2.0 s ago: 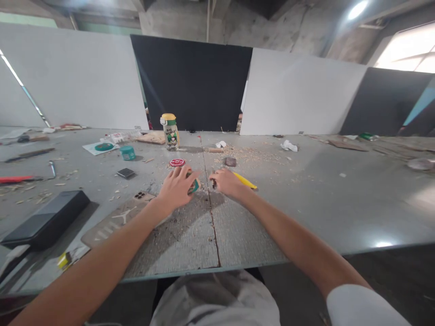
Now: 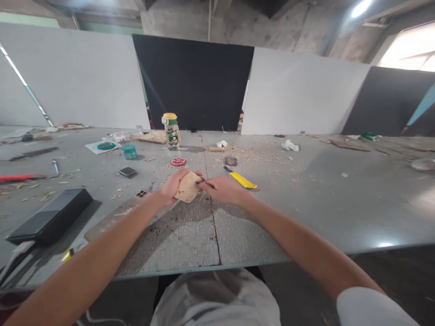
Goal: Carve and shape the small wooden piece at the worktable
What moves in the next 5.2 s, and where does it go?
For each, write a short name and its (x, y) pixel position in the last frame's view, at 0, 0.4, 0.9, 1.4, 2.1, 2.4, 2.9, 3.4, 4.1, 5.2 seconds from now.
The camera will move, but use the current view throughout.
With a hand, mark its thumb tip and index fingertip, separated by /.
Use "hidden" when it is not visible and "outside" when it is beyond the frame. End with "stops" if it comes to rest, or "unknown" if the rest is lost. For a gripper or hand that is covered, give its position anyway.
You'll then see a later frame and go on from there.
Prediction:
small wooden block with a teal face: (188, 187) (187, 191) (188, 191) (185, 193) (187, 193) (186, 193) (191, 193) (195, 194) (199, 190) (197, 190)
wooden-handled carving chisel: (207, 183) (204, 187) (206, 187) (207, 188) (210, 185) (209, 184) (209, 173) (217, 176) (205, 164) (201, 169)
left hand: (190, 167)/(202, 172) (193, 173)/(204, 181) (198, 176)/(205, 184) (197, 176)/(203, 182) (199, 177)/(203, 181) (199, 177)/(203, 181) (199, 194)/(205, 182) (199, 196)/(207, 181) (202, 192)/(204, 182) (201, 189)/(204, 181)
right hand: (199, 185)/(204, 194) (199, 191)/(204, 193) (188, 205)/(196, 203) (201, 190)/(210, 192) (209, 187)/(213, 185) (211, 185)/(215, 183) (215, 171)/(219, 166) (218, 162)/(218, 163) (200, 139)/(208, 153) (196, 147)/(203, 159)

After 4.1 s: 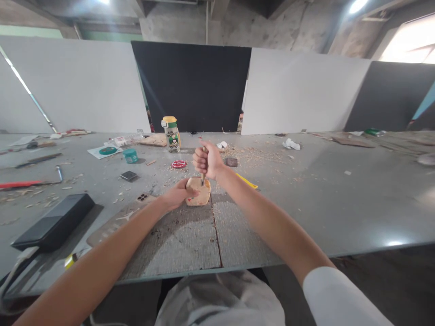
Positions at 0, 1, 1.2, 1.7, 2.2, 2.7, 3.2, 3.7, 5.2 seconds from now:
left hand: (202, 195)/(204, 184) (201, 191)/(203, 183) (201, 186)/(205, 183) stops
right hand: (198, 141)/(207, 155) (195, 149)/(201, 161) (197, 144)/(204, 157) (194, 149)/(202, 159) (194, 148)/(202, 159) (196, 145)/(203, 159) (194, 151)/(201, 163) (194, 146)/(201, 162) (196, 147)/(203, 161)

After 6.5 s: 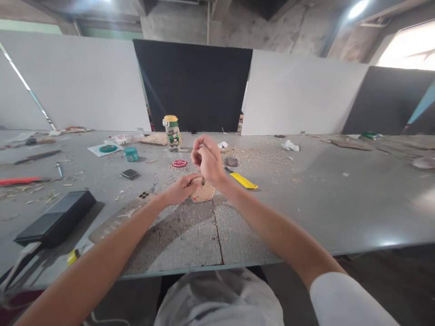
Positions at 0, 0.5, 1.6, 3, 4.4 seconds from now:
left hand: (200, 185)/(198, 189) (201, 183)/(204, 184) stops
right hand: (196, 151)/(194, 152) (199, 139)/(208, 157) (202, 136)/(208, 154) stops

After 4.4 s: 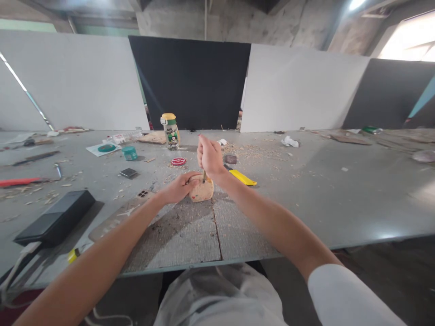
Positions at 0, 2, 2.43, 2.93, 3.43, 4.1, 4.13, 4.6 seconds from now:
wooden-handled carving chisel: (205, 163) (205, 164) (202, 173) (199, 170) (203, 163) stops
right hand: (198, 133)/(205, 150) (198, 135)/(205, 151) (194, 143)/(201, 158) (192, 145)/(199, 159) (194, 138)/(200, 155) (197, 133)/(202, 152) (196, 134)/(201, 152) unknown

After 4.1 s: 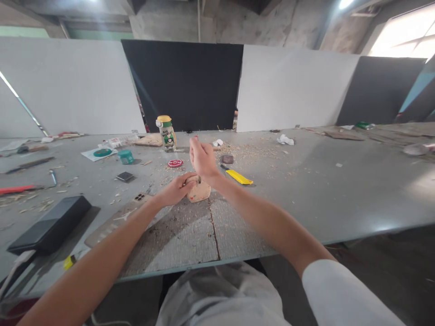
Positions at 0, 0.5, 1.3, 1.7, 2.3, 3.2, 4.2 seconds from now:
small wooden block with a teal face: (198, 189) (199, 190) (199, 190) (196, 190) (199, 200) (200, 201) (202, 203)
wooden-handled carving chisel: (199, 164) (200, 165) (201, 166) (213, 180) (215, 193) stops
left hand: (196, 183)/(201, 180) (196, 184)/(202, 180) (197, 187)/(201, 179) (196, 188)/(195, 183) (204, 208)/(203, 193) (205, 215)/(199, 203) (207, 217)/(207, 198)

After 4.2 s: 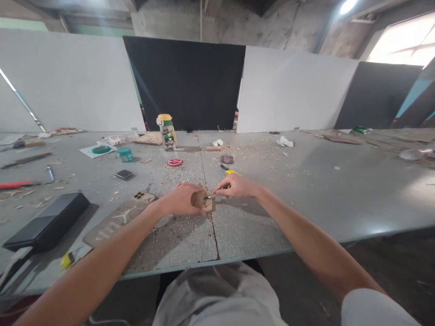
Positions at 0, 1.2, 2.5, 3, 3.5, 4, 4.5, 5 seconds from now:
wooden-handled carving chisel: (217, 194) (217, 193) (212, 198) (217, 197) (219, 196) (212, 199) (210, 201) (214, 198)
left hand: (206, 216)/(207, 198) (207, 218)/(207, 200) (211, 220)/(204, 206) (209, 220)/(208, 203) (211, 221)/(209, 203) (212, 220)/(209, 204) (213, 220)/(206, 207) (213, 221)/(213, 203)
right hand: (217, 193)/(215, 196) (218, 194)/(216, 196) (216, 196)/(208, 199) (217, 197)/(210, 199) (221, 197)/(213, 198) (214, 197)/(206, 200) (207, 199)/(199, 202) (216, 197)/(209, 199)

